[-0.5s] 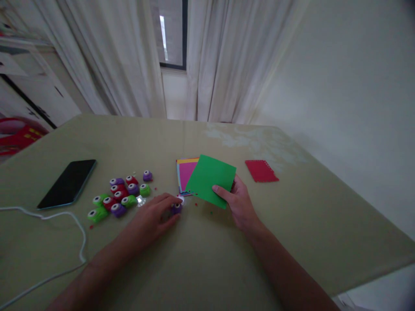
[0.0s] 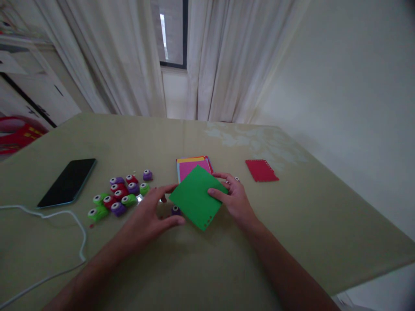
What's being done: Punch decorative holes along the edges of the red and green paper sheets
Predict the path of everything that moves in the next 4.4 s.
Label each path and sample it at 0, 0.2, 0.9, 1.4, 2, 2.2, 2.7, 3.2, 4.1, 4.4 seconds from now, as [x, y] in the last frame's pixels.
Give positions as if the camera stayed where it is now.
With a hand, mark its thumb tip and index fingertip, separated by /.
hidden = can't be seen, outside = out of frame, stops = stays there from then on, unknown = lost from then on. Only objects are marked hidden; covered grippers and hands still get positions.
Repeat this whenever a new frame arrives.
green paper sheet: [198, 197] [190, 198] [175, 193] [173, 191] [173, 185] [175, 184] [178, 185] [180, 190] [181, 198] [181, 199]
purple craft punch: [176, 211] [182, 211] [198, 210] [197, 212] [204, 192] [204, 187] [205, 185] [201, 192] [199, 202] [198, 202]
left hand: [181, 212]/[180, 191] [173, 197]/[173, 194] [165, 192]/[161, 176] [161, 189]/[165, 184] [167, 190]/[164, 179] [172, 190]/[167, 177] [174, 192]/[170, 179] [176, 196]/[174, 183] [182, 235]/[195, 218] [183, 235]/[195, 217]
right hand: [207, 190]/[212, 176] [204, 192]/[204, 180] [207, 208]/[194, 198] [197, 218]/[193, 209] [203, 197]/[202, 192] [203, 193]/[202, 185] [202, 191]/[204, 184] [201, 199]/[199, 190] [200, 207]/[198, 200] [200, 207]/[198, 200]

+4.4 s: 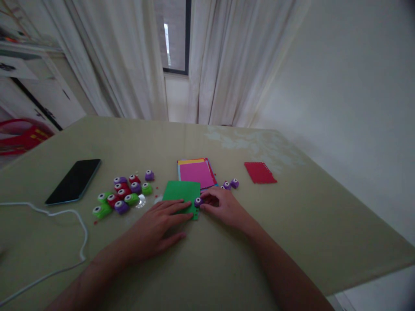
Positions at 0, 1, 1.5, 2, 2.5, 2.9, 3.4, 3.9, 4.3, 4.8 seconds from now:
right hand: [200, 206]/[198, 200] [199, 206]/[199, 200] [199, 206]/[198, 200] [199, 207]/[198, 200] [200, 207]/[198, 200] [200, 207]/[199, 199] [201, 205]/[196, 203] [202, 204]/[195, 205] [204, 202]/[197, 205] [203, 198]/[198, 205]

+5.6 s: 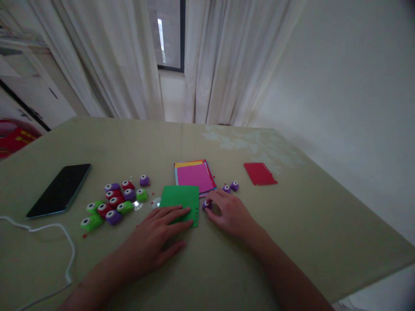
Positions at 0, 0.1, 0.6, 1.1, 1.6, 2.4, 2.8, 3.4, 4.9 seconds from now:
green paper sheet: [180, 205] [180, 205] [183, 211] [184, 222] [184, 227] [184, 227] [184, 227] [179, 225] [182, 217]
purple craft punch: [207, 205] [207, 204] [213, 198] [220, 194] [222, 196] [224, 191] stops
green craft punch: [142, 195] [142, 195] [142, 195] [142, 195] [143, 199] [187, 227] [206, 197] [205, 204] [206, 205]
left hand: [182, 241]/[194, 224] [181, 242]/[194, 225] [188, 254]/[203, 227] [188, 242]/[197, 224] [147, 196]/[143, 195] [190, 226]/[189, 215] [178, 215]/[180, 202] [179, 218]/[178, 200] [186, 234]/[190, 208]
right hand: [207, 208]/[204, 204] [208, 208]/[204, 203] [210, 199]/[210, 195] [213, 193]/[215, 189] [213, 190]/[213, 178] [187, 230]/[184, 219] [201, 200]/[204, 193] [205, 210]/[200, 200] [204, 208]/[200, 200]

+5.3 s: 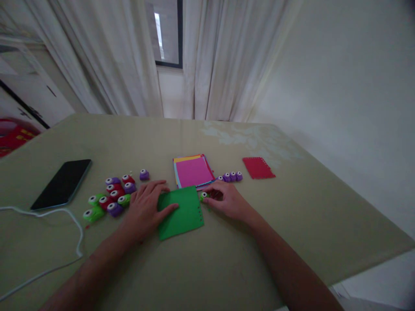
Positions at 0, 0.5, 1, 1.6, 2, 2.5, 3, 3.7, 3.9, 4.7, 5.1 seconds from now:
green craft punch: [204, 196] [203, 196] [202, 195] [202, 195] [199, 198] [198, 200] stops
left hand: [174, 202]/[169, 192] [175, 199]/[172, 195] [176, 199]/[172, 195] [176, 199]/[173, 194] [176, 199]/[173, 192] [177, 199]/[174, 191] [177, 199]/[174, 191] [176, 199]/[174, 192] stops
right hand: [202, 199]/[198, 191] [201, 198]/[198, 191] [201, 197]/[199, 191] [201, 197]/[199, 192] [199, 201]/[195, 193] [199, 203]/[192, 197] [199, 204]/[193, 198] [200, 197]/[203, 199] [198, 198]/[203, 201] [197, 202]/[208, 201] [198, 203]/[209, 202]

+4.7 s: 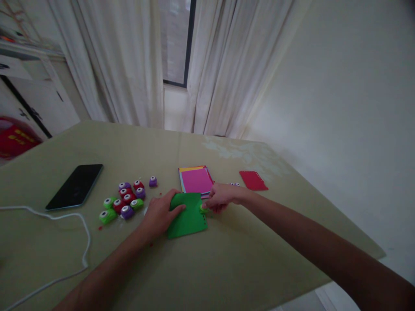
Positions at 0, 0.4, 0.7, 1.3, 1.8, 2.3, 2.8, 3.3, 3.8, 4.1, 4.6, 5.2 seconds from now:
green paper sheet: [187, 214] [186, 214] [186, 215] [187, 214] [187, 213] [194, 212] [197, 215] [199, 200] [192, 196] [184, 188] stops
green craft punch: [204, 209] [204, 209] [203, 209] [203, 208] [211, 203] [215, 196] [218, 193] [220, 189] [219, 191] [218, 192] stops
left hand: [183, 204]/[182, 196] [183, 204]/[182, 197] [183, 204]/[182, 197] [182, 204]/[180, 196] [183, 205]/[179, 198] [187, 207]/[179, 199] [186, 211]/[179, 202] [189, 211]/[180, 191] [184, 203]/[177, 194] [179, 195]/[172, 189] stops
right hand: [201, 209]/[211, 208] [202, 210]/[213, 209] [202, 210]/[212, 210] [203, 209]/[207, 205] [211, 208]/[208, 200] [212, 201]/[213, 194] [214, 195]/[214, 190] [213, 200]/[216, 205] [217, 192]/[217, 198] [217, 191]/[217, 187] [214, 200]/[214, 194] [215, 199]/[214, 193]

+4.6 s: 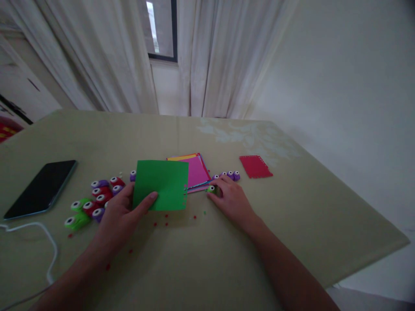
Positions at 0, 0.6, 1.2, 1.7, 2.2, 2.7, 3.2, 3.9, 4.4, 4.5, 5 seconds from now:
green paper sheet: [161, 185] [163, 185] [167, 195] [180, 196] [181, 215] [169, 218] stops
purple craft punch: [117, 190] [117, 190] [117, 190] [123, 191] [128, 191] [146, 191] [177, 219] [182, 238] [184, 239] [183, 242] [181, 248]
left hand: [159, 193]/[155, 185] [161, 194]/[156, 185] [160, 202]/[158, 192] [151, 193]/[151, 189] [127, 190]/[133, 183] [147, 196]/[154, 183] [180, 223]/[184, 207] [178, 251]/[181, 231] [173, 244]/[182, 231] [173, 246]/[181, 235] [162, 257]/[179, 248]
right hand: [208, 192]/[208, 186] [206, 195]/[205, 188] [211, 190]/[208, 182] [198, 194]/[204, 201] [197, 198]/[196, 196] [194, 198]/[192, 191] [178, 236]/[179, 210] [184, 244]/[183, 229] [191, 240]/[184, 228] [193, 241]/[184, 231] [197, 246]/[183, 239]

